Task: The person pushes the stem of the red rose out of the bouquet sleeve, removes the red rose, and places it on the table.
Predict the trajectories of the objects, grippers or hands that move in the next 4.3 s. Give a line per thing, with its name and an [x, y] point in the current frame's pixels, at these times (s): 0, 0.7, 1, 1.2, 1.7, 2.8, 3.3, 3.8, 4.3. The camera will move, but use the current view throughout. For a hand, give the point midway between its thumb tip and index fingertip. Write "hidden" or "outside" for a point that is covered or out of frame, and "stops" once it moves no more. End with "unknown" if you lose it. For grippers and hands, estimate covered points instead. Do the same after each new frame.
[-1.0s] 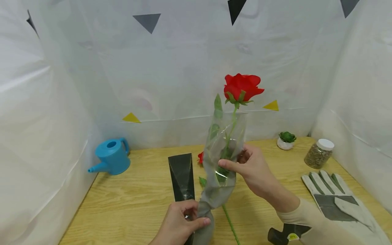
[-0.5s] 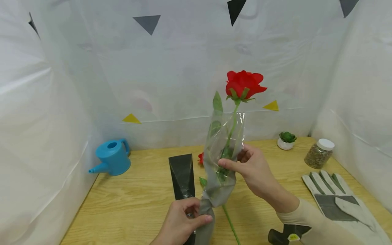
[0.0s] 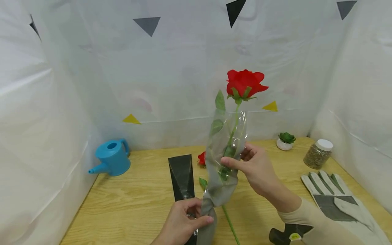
red rose with leafy stem: [230, 142] [234, 140] [232, 138] [229, 138] [223, 138] [229, 127] [219, 138] [219, 151] hidden
translucent grey bouquet sleeve: [219, 177] [224, 174] [224, 172] [222, 172] [219, 175] [220, 170] [212, 176] [213, 182] hidden
left hand: [212, 215] [213, 227] [213, 225] [213, 224] [215, 220] [217, 226] [214, 192] [216, 199] unknown
right hand: [225, 154] [230, 148] [229, 146] [226, 148] [220, 156] [222, 148] [214, 157] [225, 138] unknown

